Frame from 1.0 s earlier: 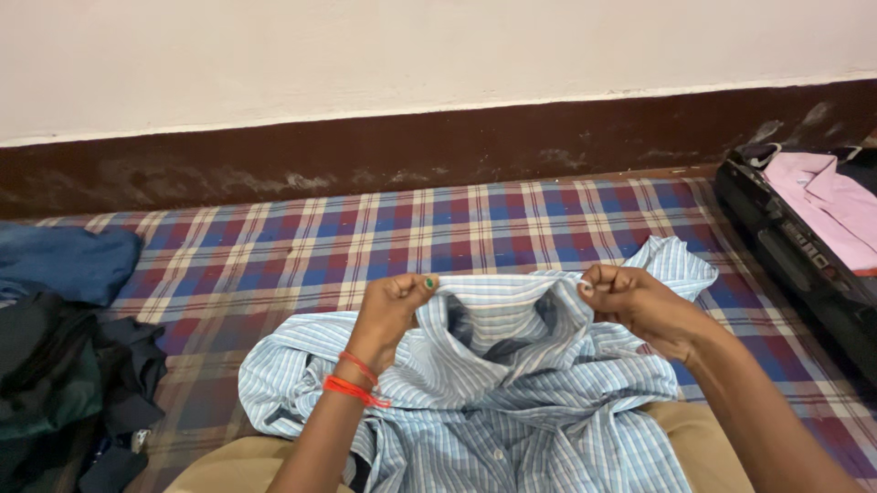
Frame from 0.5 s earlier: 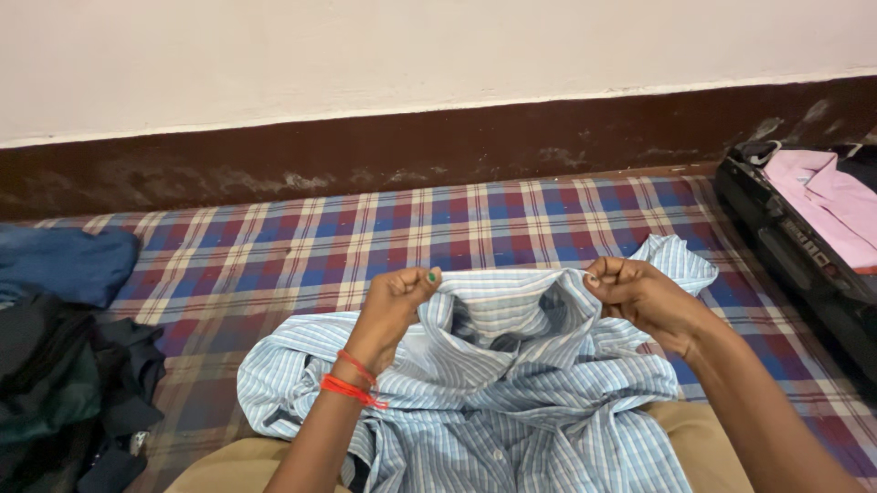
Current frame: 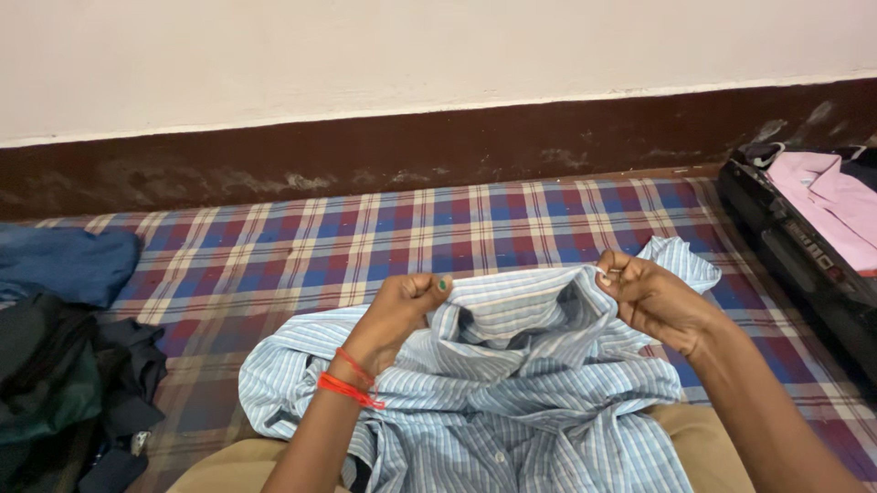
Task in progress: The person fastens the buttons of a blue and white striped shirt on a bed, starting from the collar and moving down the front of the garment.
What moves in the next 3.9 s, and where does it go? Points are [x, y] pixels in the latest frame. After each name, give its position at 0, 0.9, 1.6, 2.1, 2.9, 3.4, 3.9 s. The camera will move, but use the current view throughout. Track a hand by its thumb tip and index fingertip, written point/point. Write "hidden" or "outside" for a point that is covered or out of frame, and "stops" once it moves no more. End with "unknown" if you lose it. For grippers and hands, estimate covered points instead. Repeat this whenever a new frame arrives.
blue and white striped shirt: [491, 390] [489, 387] [495, 385] [491, 385] [481, 379] stops
left hand: [451, 277]/[441, 308] [469, 301]/[465, 273] [422, 289]/[433, 267] [403, 282]/[412, 260] [434, 311]/[422, 225] [327, 280]/[317, 278] [268, 284]/[271, 286]
right hand: [601, 281]/[604, 277] [591, 277]/[588, 265] [604, 277]/[604, 253] [601, 284]/[596, 239] [563, 330]/[548, 238] [633, 248]/[641, 226] [668, 230]/[672, 238]

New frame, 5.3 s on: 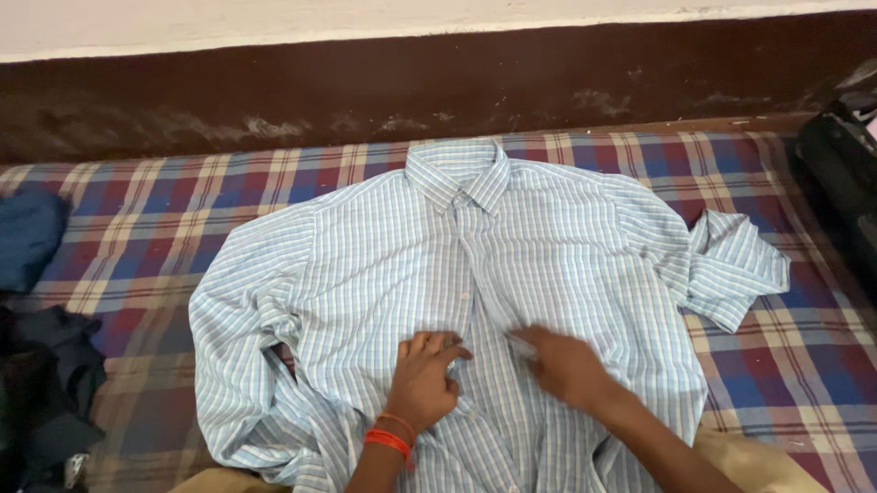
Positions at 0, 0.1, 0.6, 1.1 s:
left hand: [450, 383]/[469, 357] [455, 387]/[471, 363] [458, 298]/[462, 295] [457, 301]/[457, 303]
right hand: [532, 354]/[517, 319] [513, 368]/[506, 338] [475, 302]/[489, 288] [473, 303]/[485, 298]

